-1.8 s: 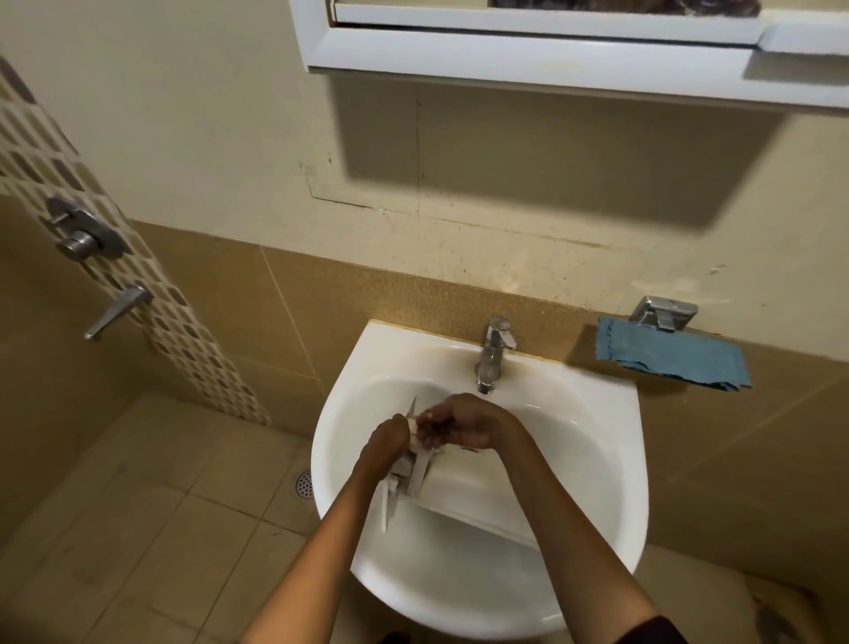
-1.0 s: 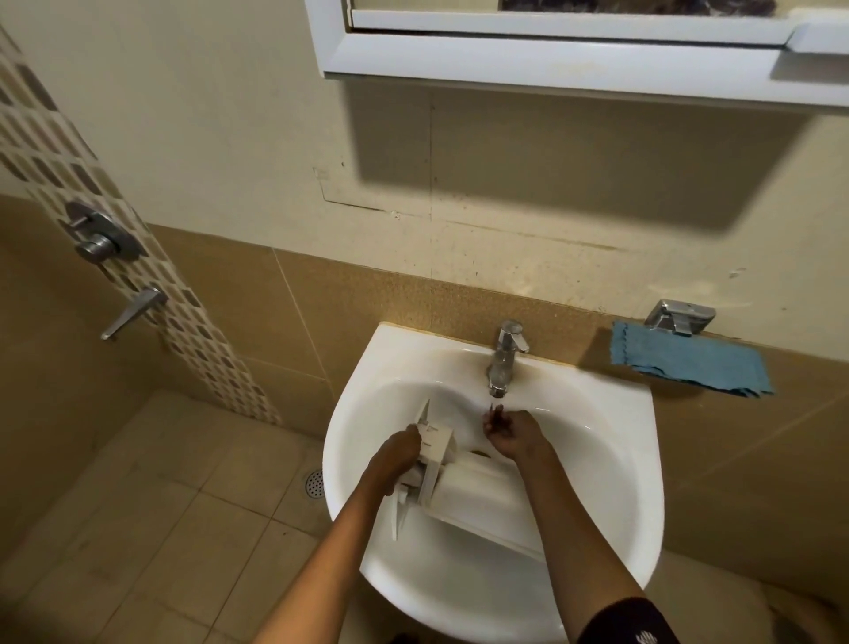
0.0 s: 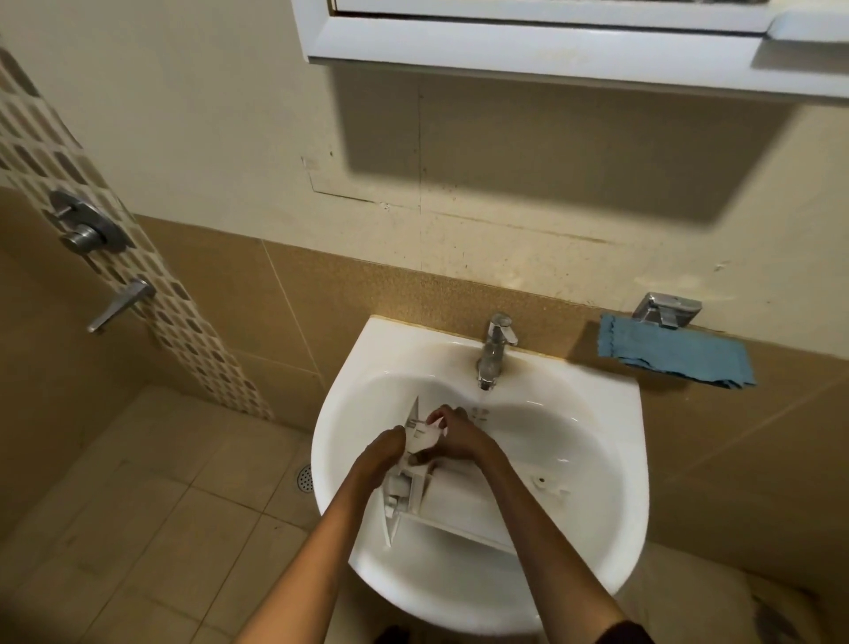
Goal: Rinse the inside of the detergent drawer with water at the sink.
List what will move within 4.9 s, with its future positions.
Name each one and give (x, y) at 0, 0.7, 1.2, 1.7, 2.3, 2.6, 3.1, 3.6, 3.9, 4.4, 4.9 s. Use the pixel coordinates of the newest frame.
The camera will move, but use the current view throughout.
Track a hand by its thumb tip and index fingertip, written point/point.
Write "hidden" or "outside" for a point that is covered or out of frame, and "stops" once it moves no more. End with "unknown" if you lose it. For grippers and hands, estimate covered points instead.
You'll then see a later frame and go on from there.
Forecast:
white Whirlpool detergent drawer: (464, 491) (464, 498) (451, 472) stops
left hand: (400, 432)/(408, 444) (432, 409)/(397, 431) (428, 452)/(387, 418) (426, 433)/(393, 415) stops
right hand: (412, 463)/(426, 425) (416, 418)/(424, 432) (474, 410)/(468, 405) (473, 398)/(473, 388) (440, 456)/(430, 449) (463, 481)/(463, 469) (494, 423)/(477, 419) (461, 411)/(446, 406) (491, 443)/(493, 439) (448, 440)/(455, 434) (490, 444)/(479, 440)

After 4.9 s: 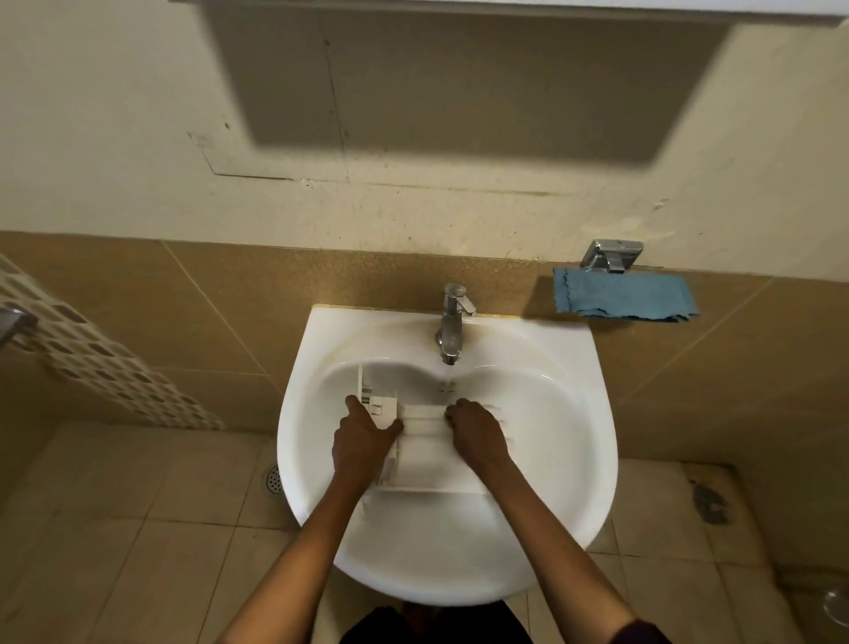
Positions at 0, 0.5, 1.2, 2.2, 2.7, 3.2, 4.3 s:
white Whirlpool detergent drawer: (435, 449) (435, 451) (433, 446) (440, 428) (434, 424) stops
left hand: (400, 420)/(359, 409) (403, 422)/(363, 410) (403, 421)/(361, 407) (406, 429)/(367, 412) (402, 421)/(372, 397) (407, 425)/(375, 389) (409, 417)/(376, 383)
right hand: (463, 416)/(451, 413) (438, 390)/(428, 385) (433, 398)/(429, 395) (494, 436)/(476, 430) (474, 366)/(464, 355) (454, 364)/(450, 358) (456, 388)/(463, 382)

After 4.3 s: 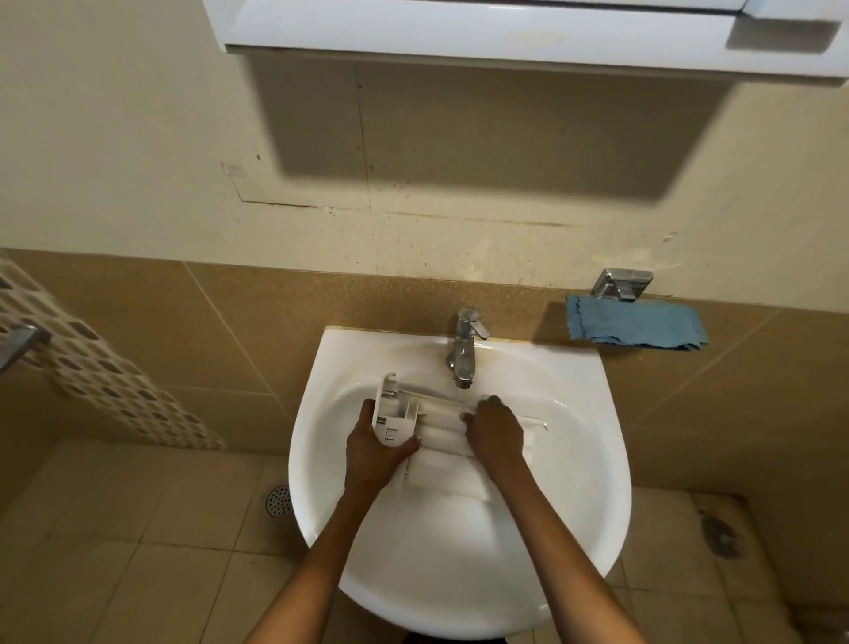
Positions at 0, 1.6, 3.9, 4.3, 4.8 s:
left hand: (423, 440)/(390, 406) (420, 444)/(393, 406) (371, 409)/(385, 402) (375, 407)/(383, 396) (410, 430)/(390, 410)
right hand: (469, 411)/(475, 405) (444, 393)/(438, 385) (483, 393)/(500, 380) (412, 386)/(394, 399) (475, 395)/(464, 384)

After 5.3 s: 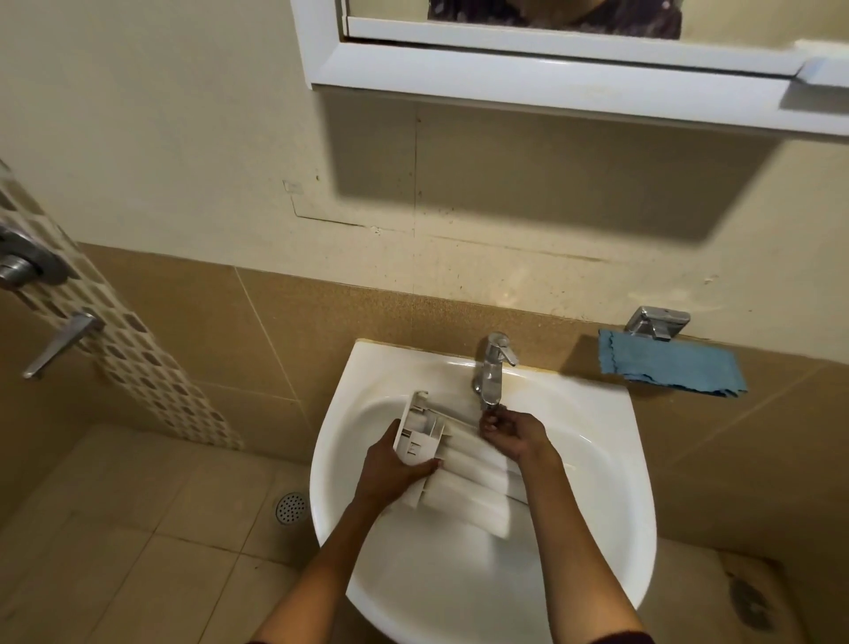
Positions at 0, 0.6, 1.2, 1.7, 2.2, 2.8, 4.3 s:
left hand: (444, 463)/(421, 424) (405, 427)/(412, 423) (412, 429)/(417, 419) (403, 389)/(413, 418) (417, 378)/(425, 397) (412, 404)/(419, 416) (412, 395)/(416, 403)
right hand: (499, 431)/(499, 417) (416, 399)/(406, 398) (500, 419)/(492, 407) (505, 419)/(503, 412) (442, 387)/(424, 393) (523, 422)/(505, 425) (441, 416)/(443, 409)

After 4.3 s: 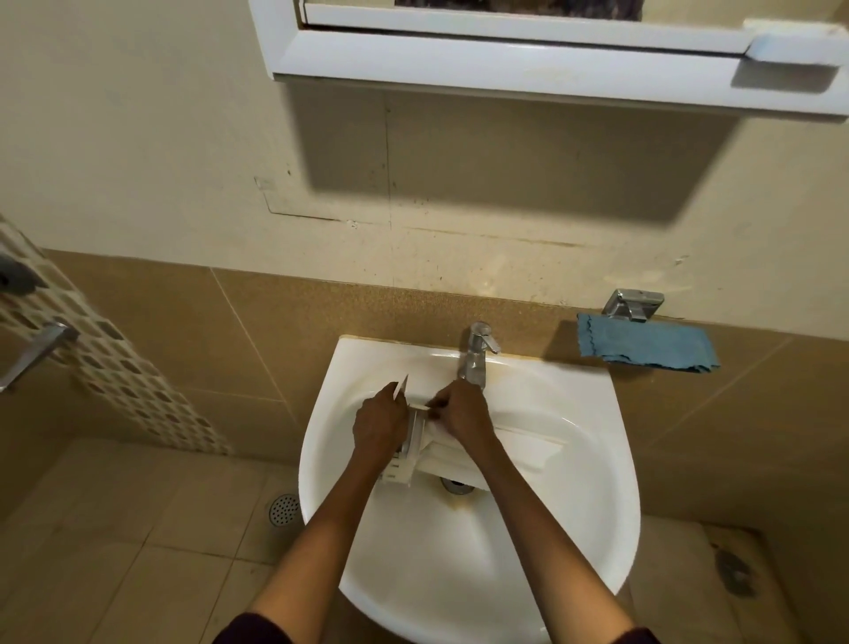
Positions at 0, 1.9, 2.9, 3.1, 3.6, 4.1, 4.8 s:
white Whirlpool detergent drawer: (456, 454) (451, 460) (463, 461) (467, 461) (459, 451) (437, 430) (424, 420)
left hand: (396, 388)/(401, 396) (400, 399)/(406, 396) (404, 392)/(400, 390) (402, 390)/(398, 388) (475, 367)/(440, 346) (414, 335)/(392, 323) (379, 371)/(374, 388)
right hand: (426, 407)/(428, 401) (496, 398)/(492, 404) (509, 447)/(506, 436) (542, 461)/(538, 456) (483, 364)/(460, 391) (482, 381)/(473, 386) (475, 419)/(474, 418)

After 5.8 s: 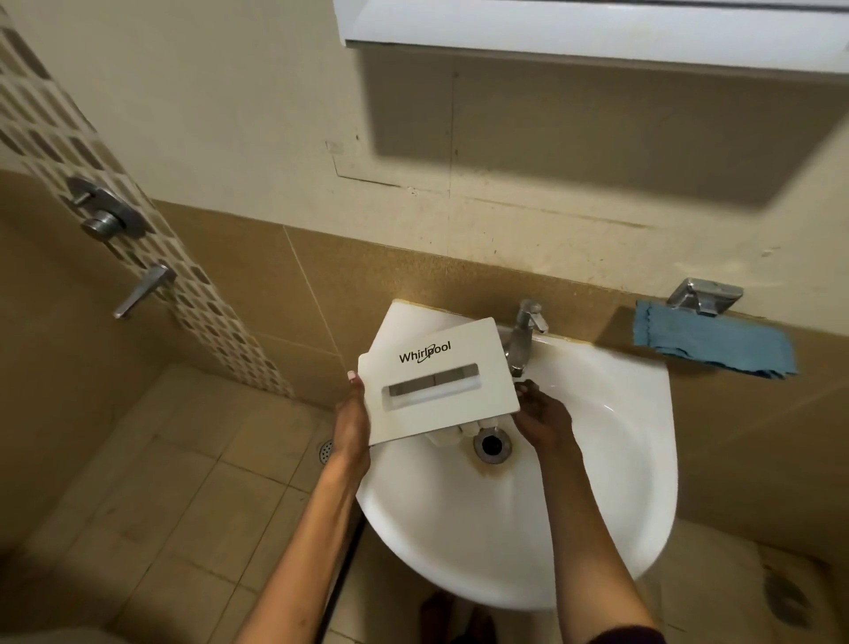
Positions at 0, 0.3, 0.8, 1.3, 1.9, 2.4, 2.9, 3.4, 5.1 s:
white Whirlpool detergent drawer: (438, 393) (448, 387) (478, 367) (471, 364) (467, 361) (467, 363) (465, 363) (459, 375) (447, 378)
left hand: (353, 369)/(376, 378) (362, 376)/(381, 378) (405, 354)/(426, 352) (397, 353)/(415, 350) (388, 362)/(402, 359) (389, 365)/(407, 357) (386, 363)/(403, 355) (388, 368)/(398, 367) (386, 374)/(391, 371)
right hand: (513, 395)/(510, 398) (546, 359)/(563, 350) (456, 391)/(432, 371) (425, 375)/(413, 343) (549, 350)/(540, 349) (494, 381)/(504, 383) (531, 403)/(529, 394) (510, 300)/(524, 291) (495, 385)/(499, 384)

